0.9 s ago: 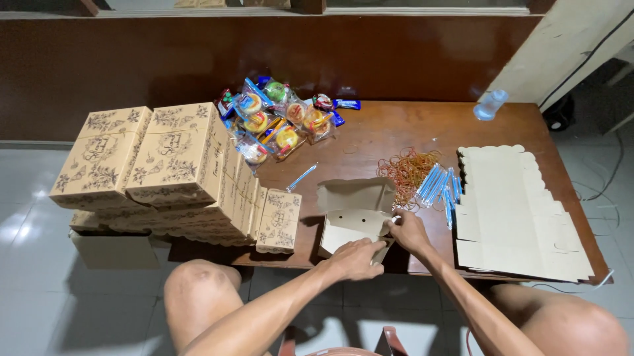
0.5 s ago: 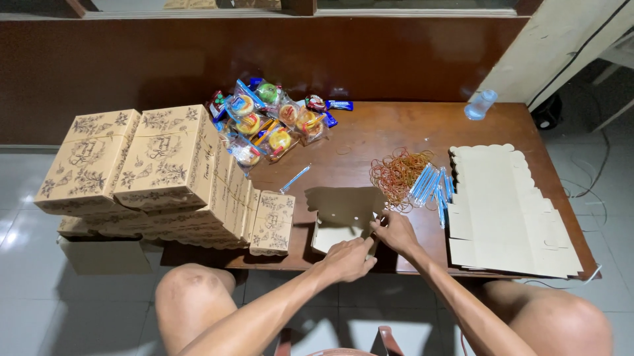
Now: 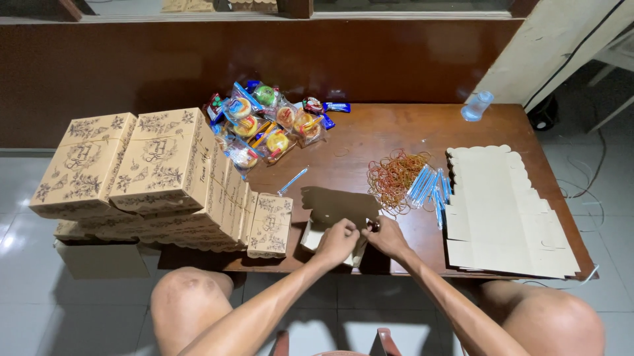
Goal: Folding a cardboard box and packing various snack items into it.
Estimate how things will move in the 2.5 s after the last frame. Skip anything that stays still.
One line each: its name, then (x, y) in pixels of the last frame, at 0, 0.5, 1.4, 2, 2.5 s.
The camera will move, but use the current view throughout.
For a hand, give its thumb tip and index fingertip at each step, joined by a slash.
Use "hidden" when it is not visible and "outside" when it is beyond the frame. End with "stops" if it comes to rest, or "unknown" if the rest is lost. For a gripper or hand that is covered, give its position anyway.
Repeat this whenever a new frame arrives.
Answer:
open folded cardboard snack box: (339, 223) (329, 227) stops
left hand: (359, 233)/(357, 233) (357, 225)/(356, 238) (352, 239)/(347, 241) (350, 234)/(348, 241) (353, 236)/(343, 244)

